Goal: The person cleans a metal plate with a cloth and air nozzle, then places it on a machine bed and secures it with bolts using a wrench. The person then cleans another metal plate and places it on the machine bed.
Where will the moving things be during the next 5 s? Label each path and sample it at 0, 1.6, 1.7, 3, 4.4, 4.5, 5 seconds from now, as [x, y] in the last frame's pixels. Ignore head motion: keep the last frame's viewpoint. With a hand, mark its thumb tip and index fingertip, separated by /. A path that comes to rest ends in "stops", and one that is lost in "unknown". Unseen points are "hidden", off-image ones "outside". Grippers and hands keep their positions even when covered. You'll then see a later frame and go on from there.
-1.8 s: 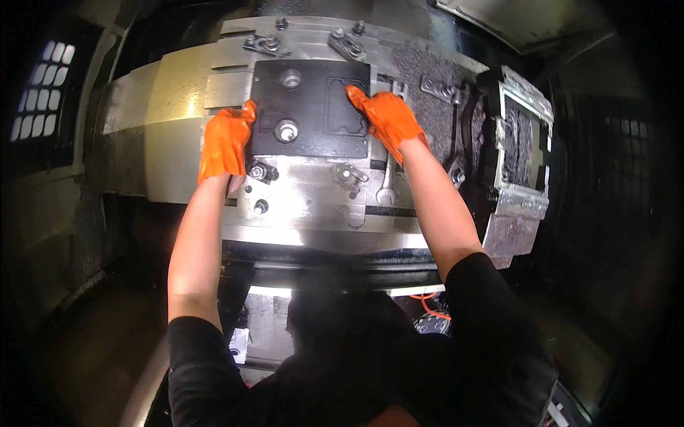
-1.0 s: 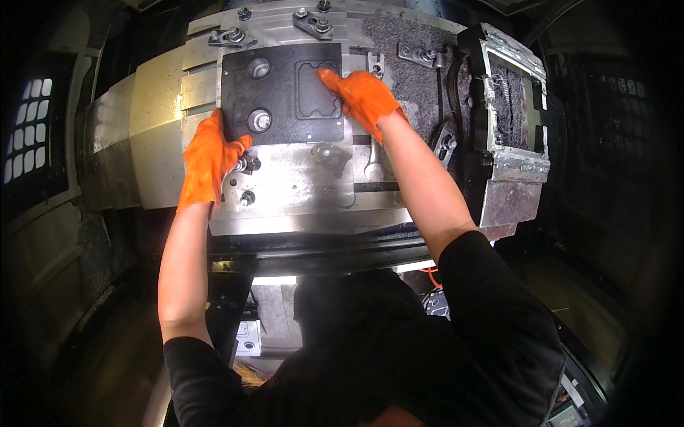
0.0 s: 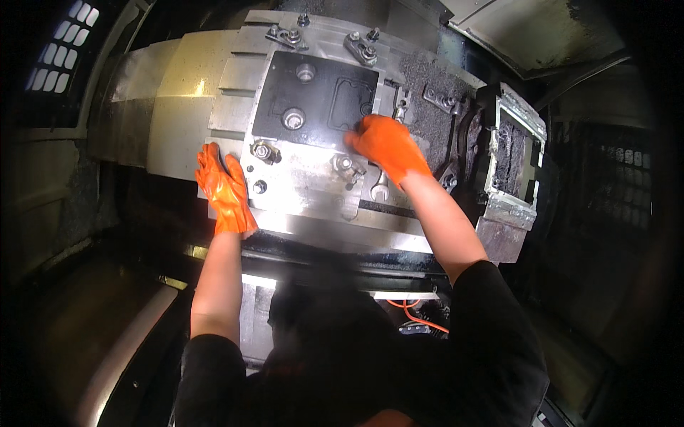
slotted steel clamp with nut: [360, 50] [360, 50] [360, 50] [359, 45] [373, 59] stops
right hand: [353, 127]/[367, 121] [260, 85]/[262, 79] [267, 77]/[269, 71] [360, 44]/[380, 46] [362, 48]/[372, 52] stops

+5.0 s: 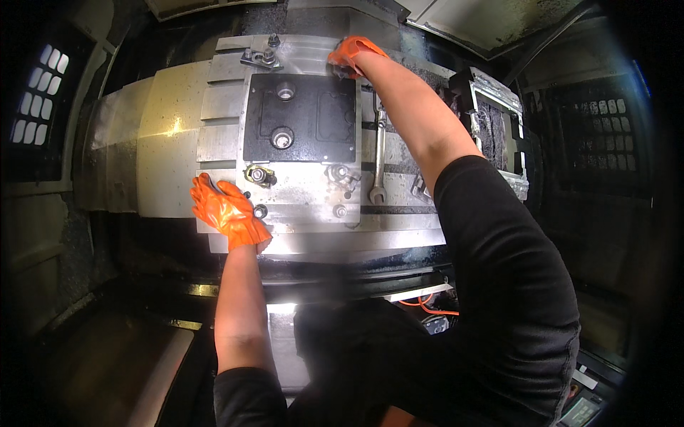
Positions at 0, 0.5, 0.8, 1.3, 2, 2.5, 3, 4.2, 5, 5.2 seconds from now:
slotted steel clamp with nut: [262, 60] [262, 60] [262, 60] [262, 60] [258, 59] [266, 55] [279, 61] stops
right hand: [330, 60]/[341, 61] [328, 59]/[340, 62] [337, 57]/[348, 59] [335, 59]/[348, 58] [259, 57]/[280, 54] [265, 67]/[279, 52] [287, 62]/[276, 60] [271, 58]/[282, 58] stops

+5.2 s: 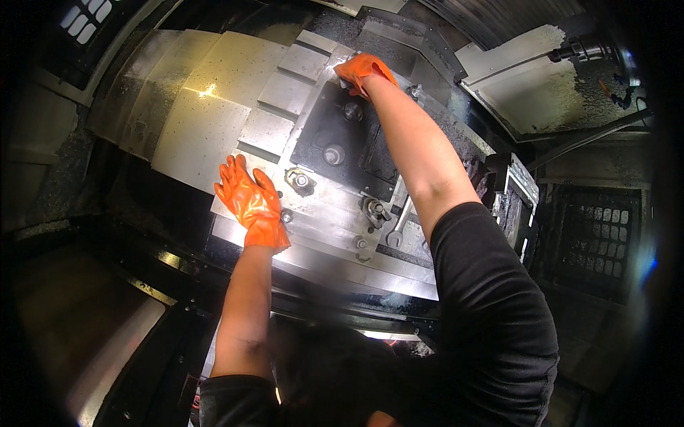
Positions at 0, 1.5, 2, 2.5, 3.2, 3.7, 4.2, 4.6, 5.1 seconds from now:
right hand: [343, 69]/[350, 74] [337, 65]/[356, 68] [359, 92]/[357, 73] [316, 176]/[313, 171] [304, 179]/[314, 173] [313, 180]/[312, 189] stops

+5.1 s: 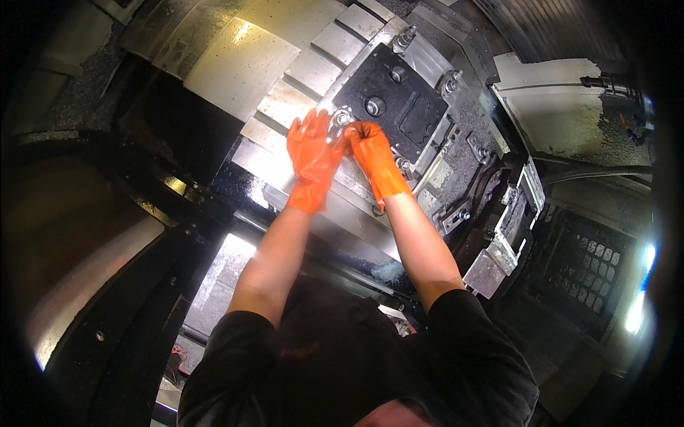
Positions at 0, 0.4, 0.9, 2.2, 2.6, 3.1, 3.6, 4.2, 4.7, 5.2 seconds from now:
slotted steel clamp with nut: [405, 168] hidden hidden [386, 162] [387, 165] [379, 166] [378, 165] [380, 164] stops
left hand: [341, 136]/[329, 118] [339, 139]/[331, 119] [342, 138]/[333, 114] [387, 168]/[383, 170] [386, 172]/[386, 176] [376, 165]/[376, 158] [371, 168]/[373, 152] [375, 166]/[375, 151] [373, 167]/[375, 152] [370, 169]/[381, 156]
right hand: [348, 127]/[344, 137] [331, 124]/[351, 115] [334, 128]/[347, 122] [394, 161]/[390, 165] [390, 164]/[384, 165] [384, 170]/[378, 173] [390, 166]/[383, 171] [391, 166]/[384, 171] [397, 167]/[394, 175] [381, 166]/[400, 169]

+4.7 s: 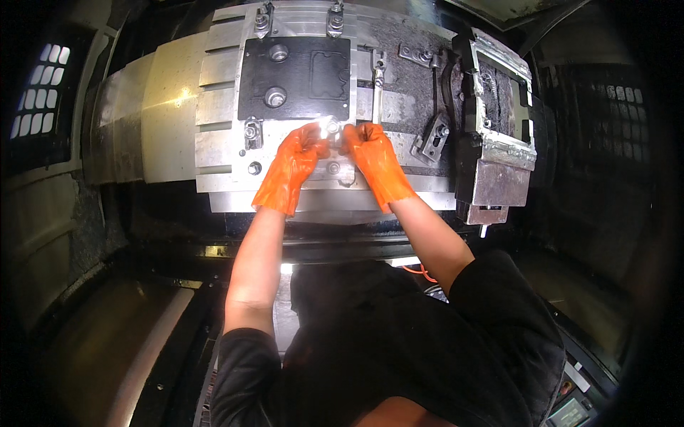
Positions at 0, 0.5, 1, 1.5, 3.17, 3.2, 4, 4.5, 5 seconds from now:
steel open-ended wrench: [377, 107] [377, 107] [377, 107] [377, 107] [377, 107] [377, 107] [384, 105] [431, 197] [379, 86]
left hand: [324, 142]/[321, 127] [322, 146]/[326, 128] [325, 141]/[324, 128] [327, 141]/[326, 127] [325, 145]/[330, 137] [324, 146]/[329, 137] [283, 208]/[283, 196] [365, 181]/[371, 165] [223, 149]/[206, 143]
right hand: [341, 130]/[347, 137] [321, 141]/[347, 130] [331, 141]/[349, 138] [334, 140]/[345, 140] [324, 129]/[343, 126] [324, 130]/[342, 126] [372, 129]/[374, 128] [459, 181]/[425, 181] [370, 74]/[358, 89]

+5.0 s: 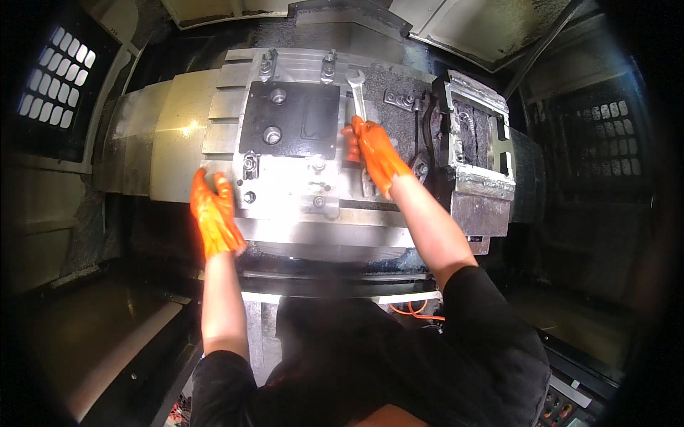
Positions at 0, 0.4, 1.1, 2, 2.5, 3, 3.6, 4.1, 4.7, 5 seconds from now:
steel open-ended wrench: [361, 128] [357, 123] [356, 123] [306, 103] [308, 106] [325, 122] [348, 126] [356, 127] [370, 103] [366, 102]
left hand: [224, 177]/[210, 170] [211, 181]/[198, 178] stops
right hand: [356, 118]/[345, 132] [352, 111]/[342, 123] [351, 111]/[342, 123] [305, 85]/[299, 93] [303, 90]/[295, 98] [313, 112]/[307, 126] [343, 112]/[333, 123] [346, 112]/[339, 126] [364, 99]/[364, 117] [357, 95]/[358, 114]

